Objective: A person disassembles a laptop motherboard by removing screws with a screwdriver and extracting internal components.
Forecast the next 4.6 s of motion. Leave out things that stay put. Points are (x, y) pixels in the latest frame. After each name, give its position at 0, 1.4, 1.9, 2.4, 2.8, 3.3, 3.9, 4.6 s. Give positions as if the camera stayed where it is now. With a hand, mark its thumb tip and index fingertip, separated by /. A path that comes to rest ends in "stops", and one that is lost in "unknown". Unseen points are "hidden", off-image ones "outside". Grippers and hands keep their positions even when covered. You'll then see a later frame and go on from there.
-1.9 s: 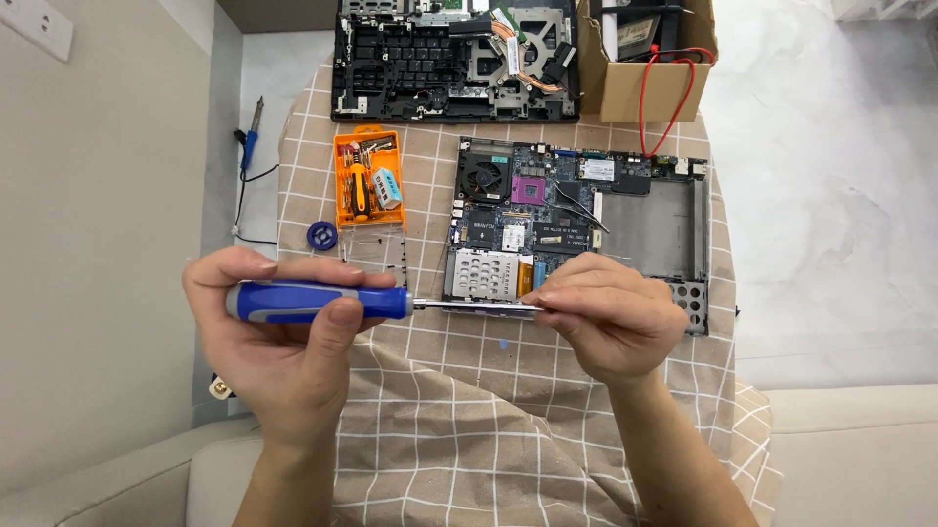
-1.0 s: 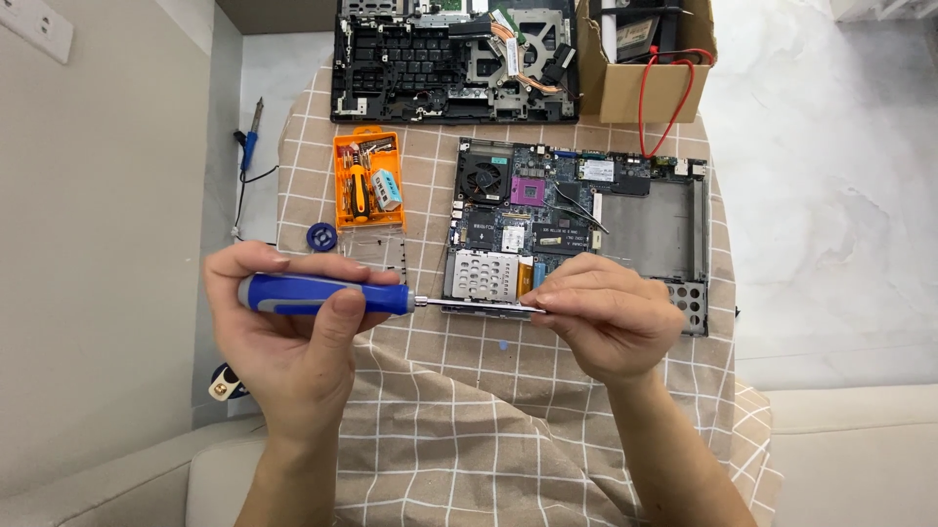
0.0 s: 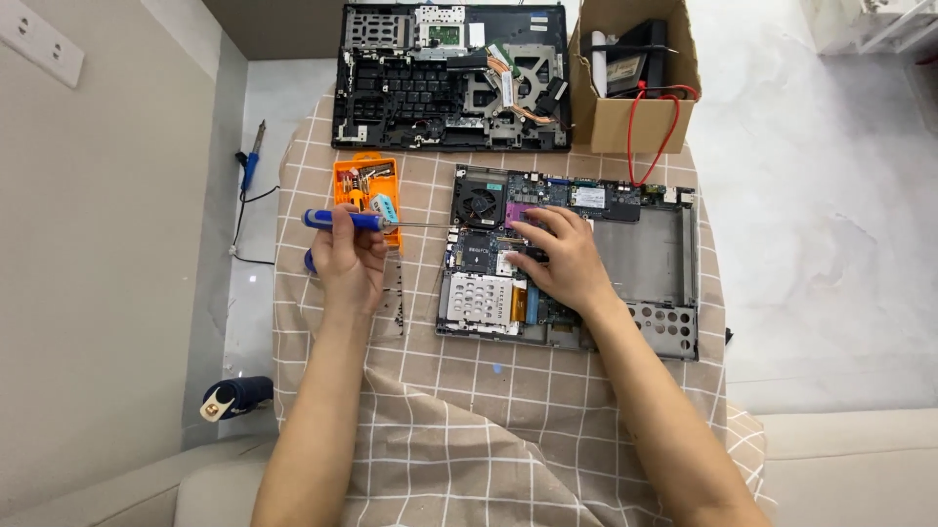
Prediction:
left hand: (333, 207)/(351, 212) (363, 227)/(362, 220) (355, 209)/(355, 211) (349, 205)/(352, 208) (356, 214)/(357, 216) (347, 213)/(353, 216) (340, 216)/(347, 220) (339, 217)/(347, 220)
right hand: (508, 254)/(510, 223) (802, 190)/(885, 66) unknown

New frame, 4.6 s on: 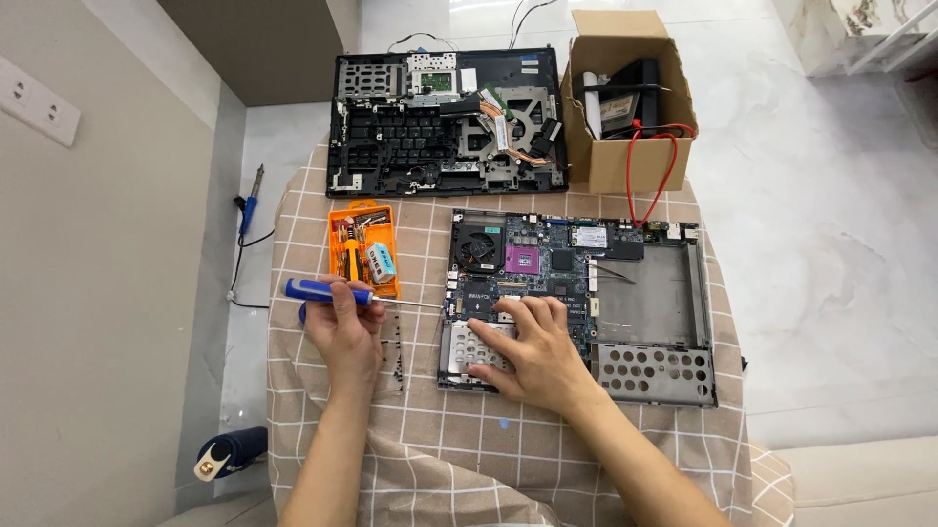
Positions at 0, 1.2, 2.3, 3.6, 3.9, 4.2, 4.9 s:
right hand: (467, 367)/(468, 324) (507, 369)/(518, 326) (509, 381)/(507, 347) (481, 386)/(467, 384) (482, 413)/(466, 385) (478, 426)/(467, 384) (504, 376)/(512, 328)

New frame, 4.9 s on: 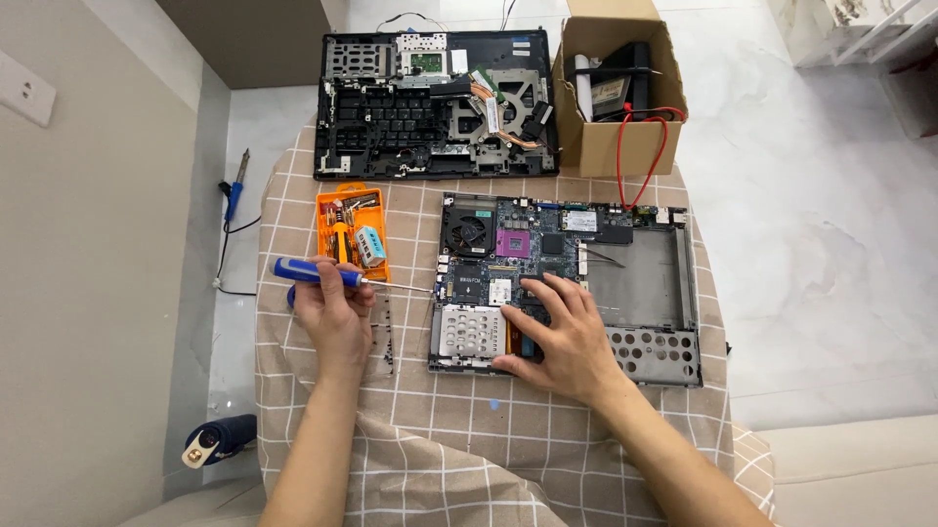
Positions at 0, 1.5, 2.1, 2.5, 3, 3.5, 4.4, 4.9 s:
laptop base with motherboard: (564, 287) (564, 287) (564, 287) (564, 287) (564, 287) (564, 287) (568, 317) (552, 327)
left hand: (315, 263)/(326, 264) (316, 263)/(327, 265) (315, 262)/(326, 266) (314, 262)/(325, 265) (325, 269)/(331, 263) (319, 267)/(329, 269) (329, 267)/(333, 265) (312, 261)/(334, 241)
right hand: (493, 359)/(502, 311) (500, 347)/(511, 310) (503, 349)/(509, 312) (499, 348)/(510, 323) (533, 397)/(535, 308) (611, 287)/(653, 267) (678, 351)/(671, 338) (678, 370)/(663, 360)

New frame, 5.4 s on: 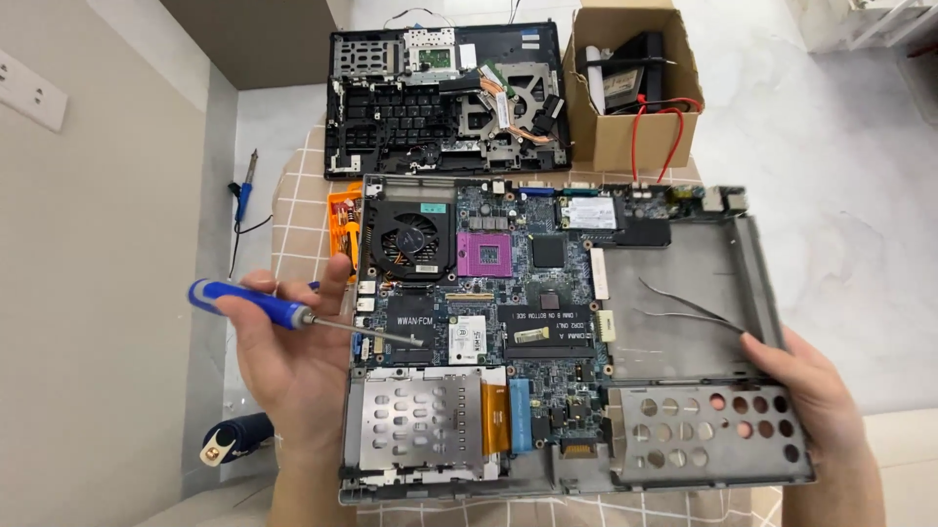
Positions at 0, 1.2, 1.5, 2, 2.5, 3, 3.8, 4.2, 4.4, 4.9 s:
blue and grey screwdriver: (289, 313) (439, 269) (428, 260) (388, 305) (427, 312) (454, 316) (479, 315) (477, 317) (482, 319) (492, 313)
laptop base with motherboard: (564, 331) (571, 305) stops
left hand: (226, 310)/(266, 278) (428, 249)/(433, 257) (417, 237)/(421, 248) (352, 291)/(374, 283) (446, 312)/(425, 301) (486, 321)/(457, 306) (505, 325)/(485, 308) (504, 327)/(485, 311) (506, 328)/(489, 311) (505, 324)/(502, 272)
right hand: (754, 346)/(727, 320) (657, 311)/(701, 293) (621, 316)/(665, 282) (500, 386)/(502, 329) (501, 366)/(506, 320) (510, 344)/(512, 319) (504, 339)/(504, 324) (501, 344)/(501, 330) (498, 337)/(501, 329) (499, 335)/(501, 332)

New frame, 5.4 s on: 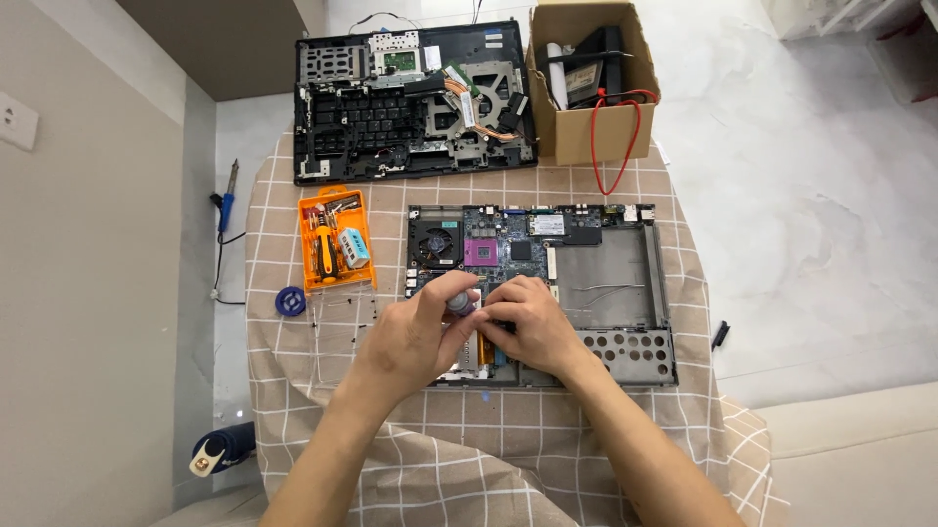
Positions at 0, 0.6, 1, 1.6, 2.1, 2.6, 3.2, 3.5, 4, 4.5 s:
blue and grey screwdriver: (463, 306) (463, 306) (465, 303) (465, 303) hidden hidden hidden (444, 307) (452, 304) (459, 300)
left hand: (476, 317)/(471, 275) (477, 317)/(470, 282) (478, 315)/(472, 282) (480, 304)/(492, 270) (481, 301)/(489, 265) (481, 296)/(482, 265) (489, 295)/(490, 256) (478, 283)/(494, 252) (473, 298)/(497, 275) (471, 306)/(481, 276)

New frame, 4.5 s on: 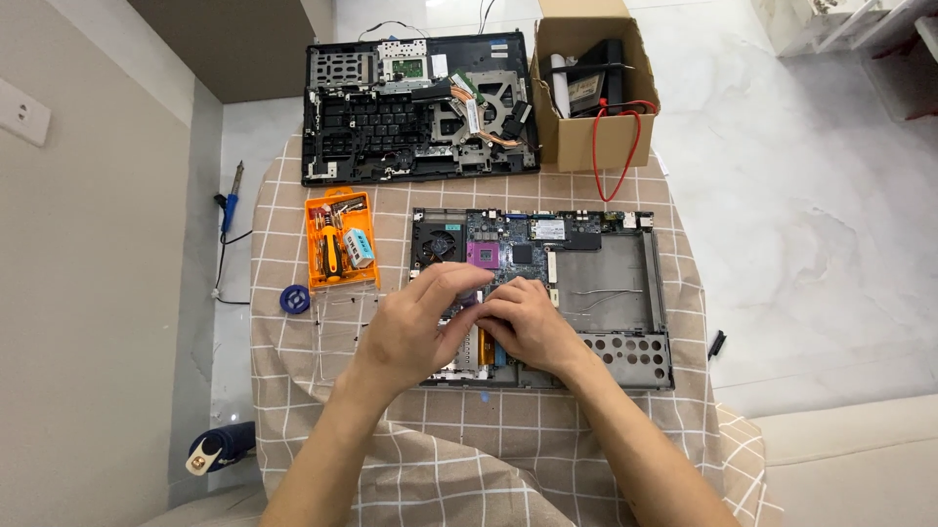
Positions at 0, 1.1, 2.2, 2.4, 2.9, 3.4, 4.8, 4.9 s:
blue and grey screwdriver: (466, 300) (388, 364) (382, 316) (394, 314) (440, 313) (452, 310) (464, 308) (464, 308)
left hand: (477, 306)/(489, 277) (330, 381)/(259, 325) (400, 323)/(311, 292) (413, 320)/(341, 286) (455, 324)/(441, 294) (465, 321)/(435, 289) (475, 315)/(459, 287) (475, 315)/(459, 287)
right hand: (478, 324)/(482, 321) (586, 398)/(597, 378) (484, 402)/(482, 323) (474, 387)/(483, 320) (475, 383)/(493, 316) (475, 360)/(497, 311) (472, 364)/(486, 310) (473, 365)/(485, 310)

